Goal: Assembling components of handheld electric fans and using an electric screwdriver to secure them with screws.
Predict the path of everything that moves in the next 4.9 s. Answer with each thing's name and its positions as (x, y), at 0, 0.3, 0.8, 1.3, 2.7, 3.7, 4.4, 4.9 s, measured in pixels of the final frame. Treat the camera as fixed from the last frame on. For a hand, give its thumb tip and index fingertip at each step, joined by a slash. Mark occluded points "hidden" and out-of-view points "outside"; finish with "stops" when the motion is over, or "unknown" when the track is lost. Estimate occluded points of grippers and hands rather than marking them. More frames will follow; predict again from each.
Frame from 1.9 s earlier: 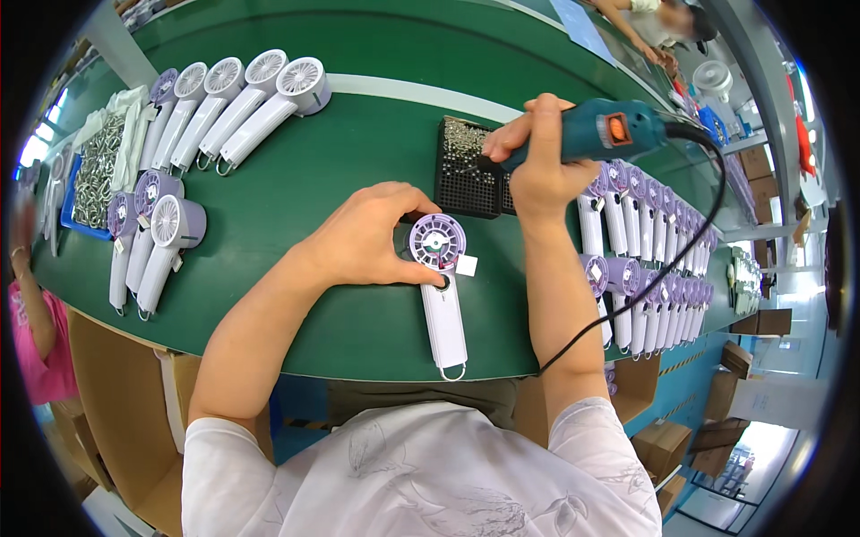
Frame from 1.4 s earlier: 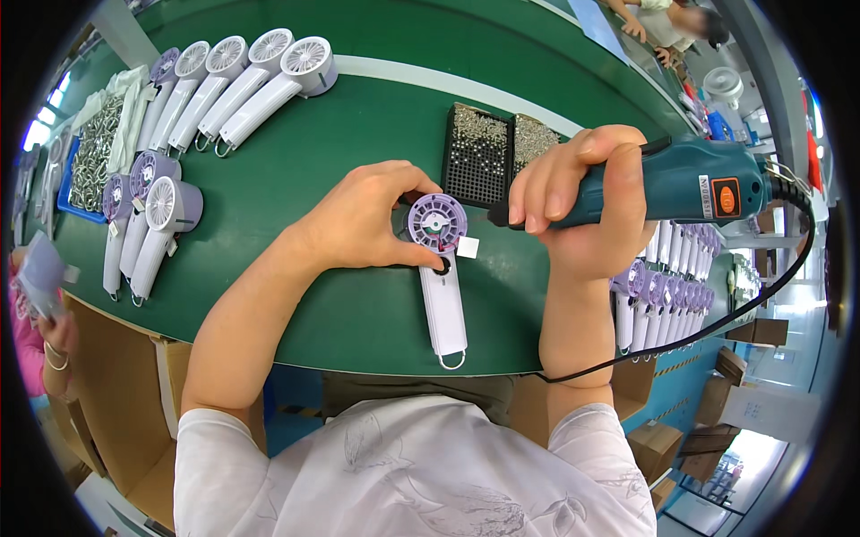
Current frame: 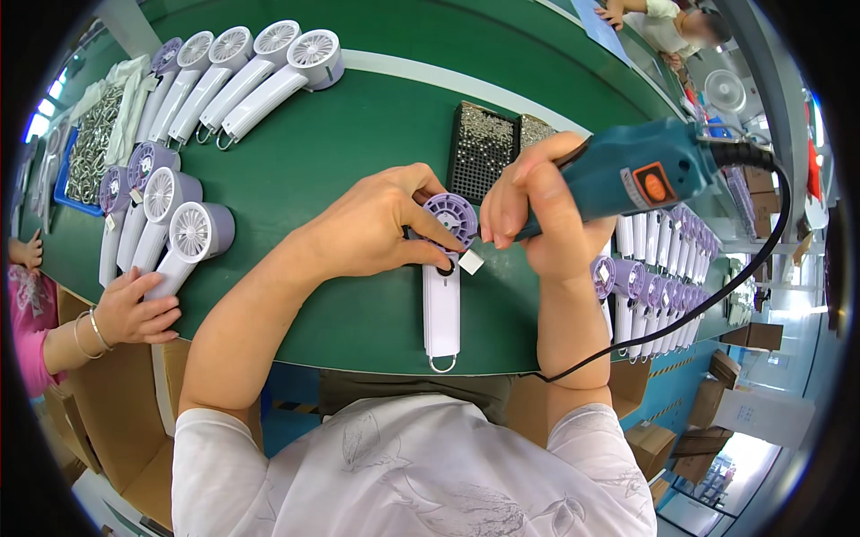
teal electric screwdriver: (618, 175) (603, 190) (594, 189) (557, 235) (407, 183) stops
white and purple handheld fan: (442, 278) (445, 277) (447, 273) (376, 265) (364, 265) (540, 5) outside outside
pair of white and purple handheld fans: (614, 298) (614, 298) (614, 298) (614, 298) (602, 291) (647, 60) outside (589, 3)
left hand: (443, 265)/(462, 244) (445, 267)/(460, 247) (452, 261)/(468, 241) (382, 232)/(399, 214) (332, 209)/(293, 196) (514, 11)/(481, 16) outside outside
right hand: (536, 164)/(522, 169) (517, 204)/(520, 196) (523, 199)/(521, 192) (461, 261)/(499, 151) (579, 319)/(606, 304) (612, 75)/(624, 91) outside outside

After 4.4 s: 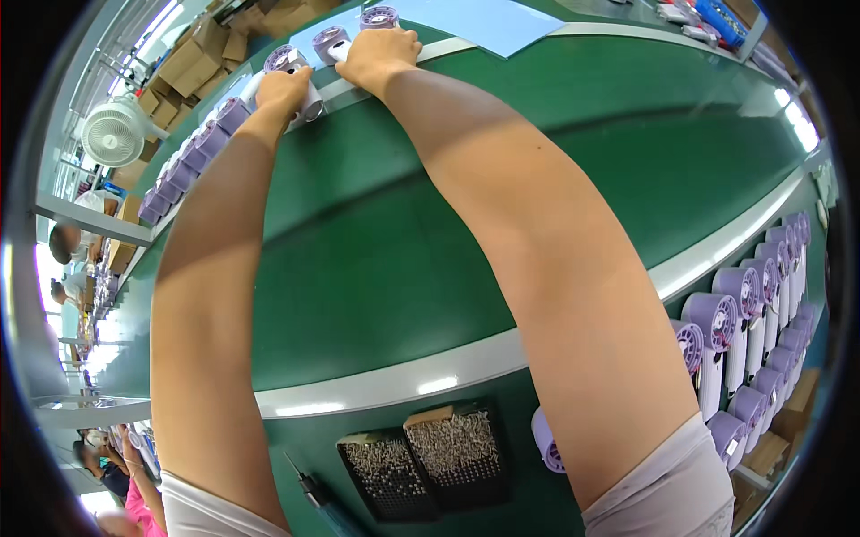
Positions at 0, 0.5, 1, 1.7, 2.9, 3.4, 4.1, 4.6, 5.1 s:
pair of white and purple handheld fans: (357, 40) (379, 63) (379, 63) (379, 63) (379, 63) (379, 63) hidden hidden hidden
white and purple handheld fan: (548, 440) (548, 440) (570, 442) (536, 400) (280, 178) (444, 167) stops
pair of white and purple handheld fans: (701, 352) (701, 352) (624, 309) (629, 289) (472, 14) (508, 18) stops
white and purple handheld fan: (736, 322) (736, 322) (736, 322) (736, 322) (736, 322) (736, 322) (492, 302) (278, 189) (331, 198)
pair of white and purple handheld fans: (763, 302) (763, 302) (763, 302) (763, 302) hidden (741, 301) (712, 255) (421, 95) (543, 134)
left hand: (312, 68)/(297, 96) (283, 76)/(278, 87) (617, 465)/(546, 483) (581, 438)/(564, 420) (293, 191)/(279, 222) (698, 359)/(637, 365) (532, 312)/(485, 316) (297, 175)/(291, 186) (391, 310)/(347, 304)
right hand: (346, 67)/(369, 54) (345, 41)/(379, 34) (640, 393)/(664, 349) (633, 388)/(644, 354) (488, 44)/(506, 37) (732, 335)/(753, 297) (697, 304)/(707, 276) (395, 131)/(441, 104) (758, 390)/(775, 373)

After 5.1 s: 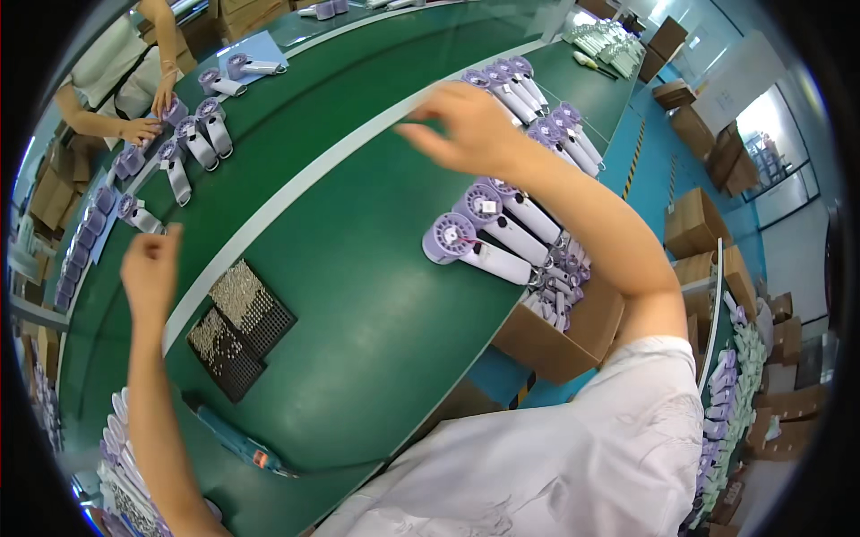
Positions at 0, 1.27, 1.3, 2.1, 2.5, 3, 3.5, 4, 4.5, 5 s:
white and purple handheld fan: (474, 248) (135, 319) (128, 320) (111, 291) (114, 274) stops
pair of white and purple handheld fans: (513, 217) (237, 232) (203, 239) (118, 241) (136, 226) stops
white and purple handheld fan: hidden (452, 217) (452, 217) (452, 217) (452, 217) (486, 225) (408, 240) (89, 361) (69, 350) (91, 302)
pair of white and purple handheld fans: hidden (534, 158) (534, 158) (534, 158) (543, 162) (527, 153) (512, 154) (291, 200) (103, 283) (95, 277)
left hand: (166, 234)/(156, 255) (146, 297)/(157, 318) (140, 300)/(150, 318) (110, 282)/(112, 301) (283, 244)/(259, 282) (509, 220)/(496, 249) (432, 230)/(425, 255) (121, 301)/(126, 322) (105, 312)/(111, 326) (92, 312)/(104, 341)
right hand: (395, 139)/(401, 120) (266, 269)/(279, 238) (232, 274)/(246, 243) (149, 273)/(151, 245) (536, 161)/(549, 139) (527, 176)/(536, 153) (511, 180)/(519, 162) (302, 240)/(298, 206) (100, 310)/(110, 284) (120, 299)/(123, 281)

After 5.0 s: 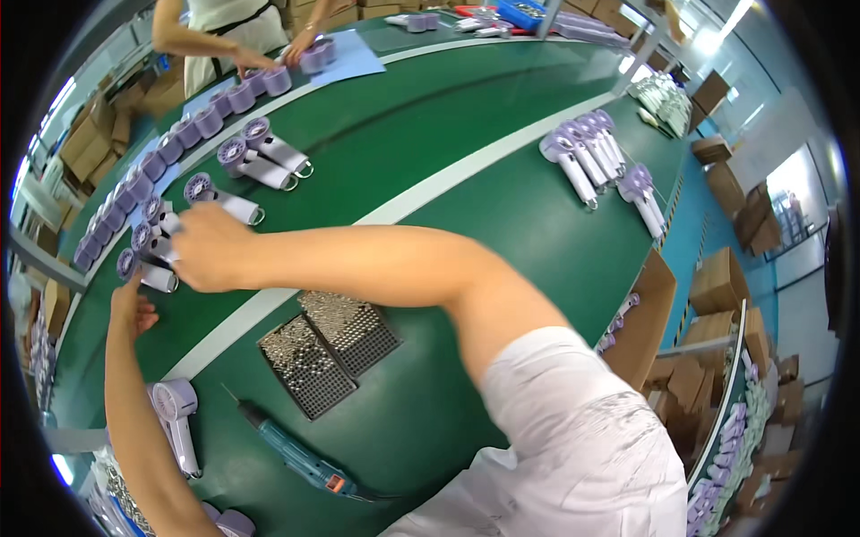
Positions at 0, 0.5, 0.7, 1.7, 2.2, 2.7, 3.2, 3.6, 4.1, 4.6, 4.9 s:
pair of white and purple handheld fans: (159, 232) (204, 204) (204, 204) (204, 204) (204, 204) (204, 204) (204, 204) (204, 204) (204, 204) hidden hidden
pair of white and purple handheld fans: (642, 197) (635, 195) (636, 196) (334, 121) (317, 125) (317, 125) hidden hidden hidden hidden hidden
pair of white and purple handheld fans: (590, 150) (590, 150) (590, 150) (590, 150) (590, 150) (571, 144) (562, 133) (591, 120) (612, 324) (543, 332) (539, 333)
left hand: (138, 266)/(143, 299) (274, 439)/(274, 444) (429, 466)/(418, 465) (476, 450)/(455, 451) (453, 455)/(438, 454) (428, 437)/(419, 442) (444, 426)/(437, 433) (544, 361)/(546, 350) (581, 306)/(587, 267) (590, 312)/(576, 268) (594, 315)/(573, 268)
right hand: (189, 266)/(196, 247) (640, 206)/(652, 189) (639, 212)/(645, 195) (330, 150)/(353, 135) (453, 152)/(455, 138) (573, 167)/(583, 152) (553, 168)/(564, 155) (600, 150)/(604, 151) (609, 350)/(618, 337) (547, 354)/(550, 339) (541, 351)/(545, 340)

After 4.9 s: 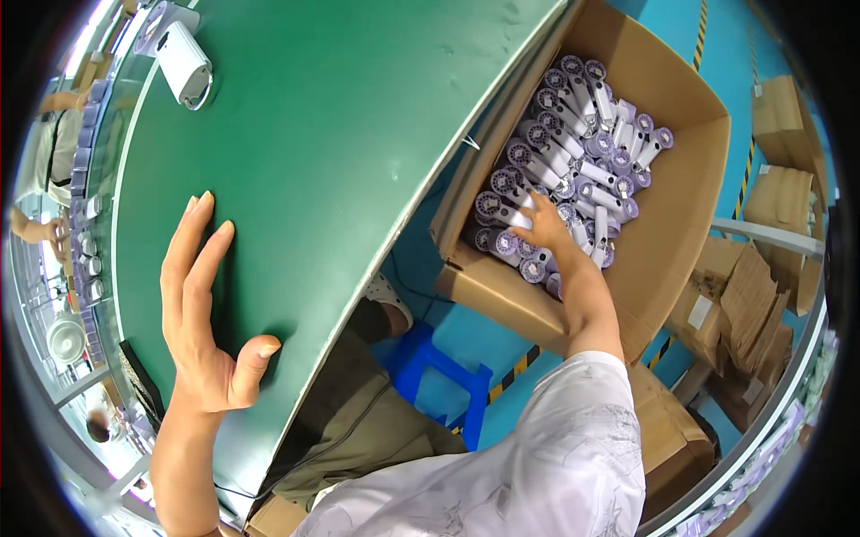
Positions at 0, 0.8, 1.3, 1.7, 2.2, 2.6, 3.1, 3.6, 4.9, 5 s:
pair of white and purple handheld fans: (508, 201) hidden hidden hidden (537, 157) stops
pair of white and purple handheld fans: hidden hidden outside hidden (651, 150) (630, 121) (630, 118) hidden (633, 122) (633, 122)
white and purple handheld fan: (179, 56) (179, 56) (179, 56) (179, 56) (179, 56) (179, 56) (179, 56) (179, 56) (634, 193) (632, 193)
left hand: (281, 339)/(222, 223) (321, 323)/(258, 221) (283, 300)/(238, 216) (268, 277)/(223, 197) (334, 400)/(320, 256) (288, 431)/(270, 324) (307, 436)/(291, 328) (367, 385)/(379, 246) (326, 417)/(310, 274) (323, 410)/(316, 271)
right hand: (513, 230)/(521, 210) outside outside outside (629, 162)/(647, 161) (611, 128)/(630, 126) (614, 127)/(632, 125) (259, 37)/outside (613, 189)/(608, 210) (613, 183)/(608, 204)

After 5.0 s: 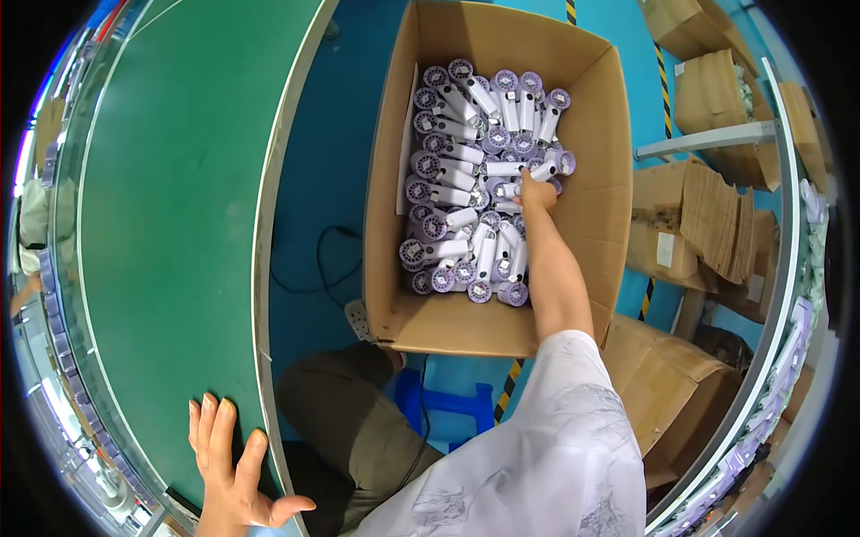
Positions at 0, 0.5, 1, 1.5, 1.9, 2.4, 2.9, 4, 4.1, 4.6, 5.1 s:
white and purple handheld fan: (548, 169) (550, 166) (521, 160) (491, 160) hidden hidden hidden hidden hidden hidden hidden
left hand: (313, 501)/(259, 423) (312, 518)/(252, 440) (333, 499)/(293, 420) (320, 448)/(254, 383) outside unknown
right hand: (526, 168)/(531, 189) (531, 143)/(519, 165) (525, 165)/(538, 157) (519, 150)/(511, 150) (422, 307)/(418, 295) outside (144, 502)/(142, 502) (203, 506)/(200, 510) (197, 509)/(193, 511) (212, 511)/(188, 496) (203, 498)/(177, 481)

